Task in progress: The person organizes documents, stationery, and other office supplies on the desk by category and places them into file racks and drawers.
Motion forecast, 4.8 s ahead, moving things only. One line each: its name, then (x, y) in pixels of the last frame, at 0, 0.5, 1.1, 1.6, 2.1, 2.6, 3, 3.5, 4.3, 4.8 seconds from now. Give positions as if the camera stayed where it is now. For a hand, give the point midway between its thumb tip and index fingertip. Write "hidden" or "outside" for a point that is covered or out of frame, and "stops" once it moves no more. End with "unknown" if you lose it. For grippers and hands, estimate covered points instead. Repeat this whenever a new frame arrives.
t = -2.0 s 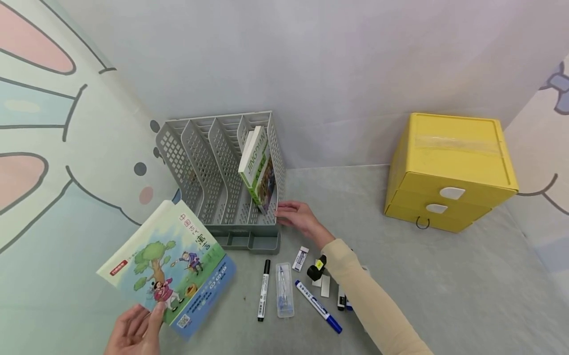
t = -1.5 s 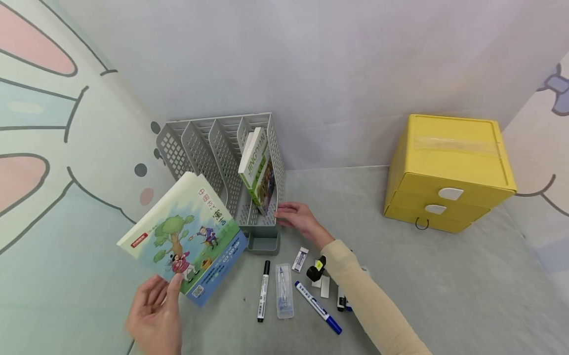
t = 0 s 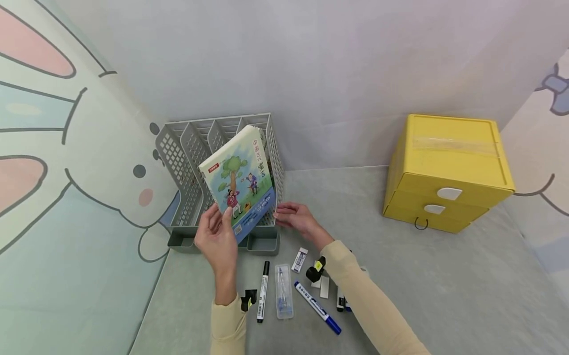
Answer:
illustrated green and blue book: (239, 183) (243, 177) (253, 170) (259, 168) stops
left hand: (222, 206) (230, 196) (243, 185) (253, 183) (262, 188) (259, 195) (258, 196) (257, 192) (258, 197) (268, 200)

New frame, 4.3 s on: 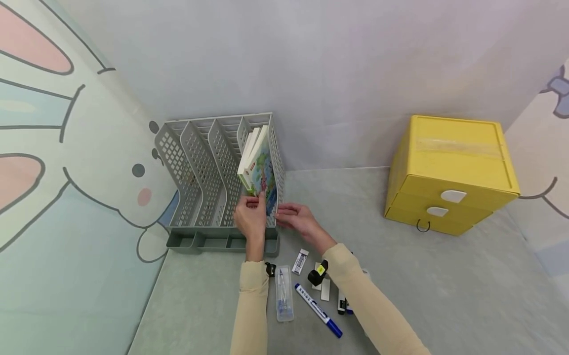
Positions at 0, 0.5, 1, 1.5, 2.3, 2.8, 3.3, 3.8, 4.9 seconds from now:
left hand: (259, 197) (269, 201) (288, 199) (313, 197) (359, 191) (384, 184) (410, 172) (422, 168) (433, 173)
right hand: (276, 212) (285, 210) (302, 209) (330, 214) (379, 224) (419, 225) (449, 219) (459, 206) (458, 222)

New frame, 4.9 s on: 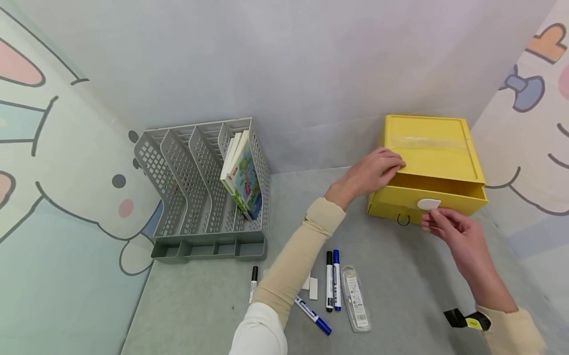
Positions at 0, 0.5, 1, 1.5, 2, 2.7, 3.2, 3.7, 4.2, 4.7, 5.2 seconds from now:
yellow drawer with white handle: (431, 196) (434, 202) (435, 209) stops
left hand: (407, 169) (409, 170) (409, 170) (408, 170) (407, 171) (407, 170) (405, 170) (385, 177) (371, 200) (367, 223) (362, 240)
right hand: (432, 214) (437, 231) (439, 245) (438, 255) (446, 259) (495, 260) (498, 221) stops

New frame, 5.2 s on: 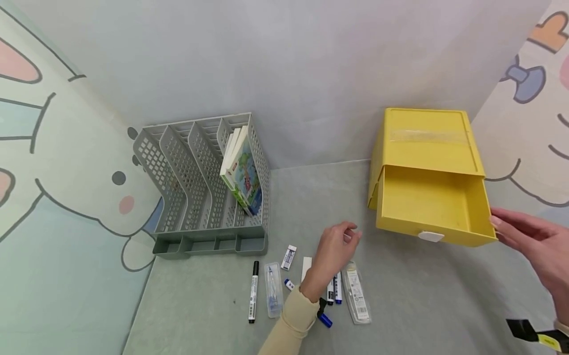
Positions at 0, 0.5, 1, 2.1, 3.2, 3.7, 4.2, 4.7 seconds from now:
clear plastic case with white label: (357, 293) (357, 293) (357, 293) (360, 291) (362, 290) (364, 283) (371, 277) (386, 269)
left hand: (363, 235) (360, 248) (354, 260) (356, 278) (364, 278) (366, 273) (371, 267) (387, 258)

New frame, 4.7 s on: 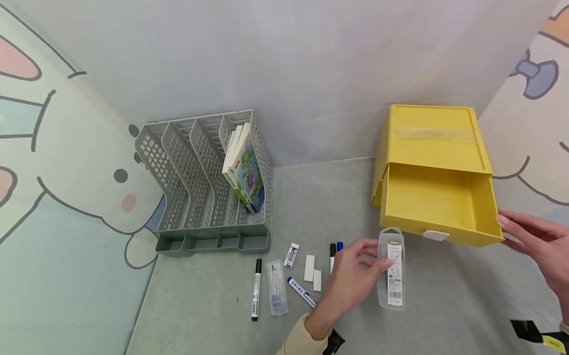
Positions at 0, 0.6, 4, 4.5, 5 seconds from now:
clear plastic case with white label: (391, 269) (407, 245) hidden hidden (463, 207)
left hand: (391, 258) (406, 224) unknown

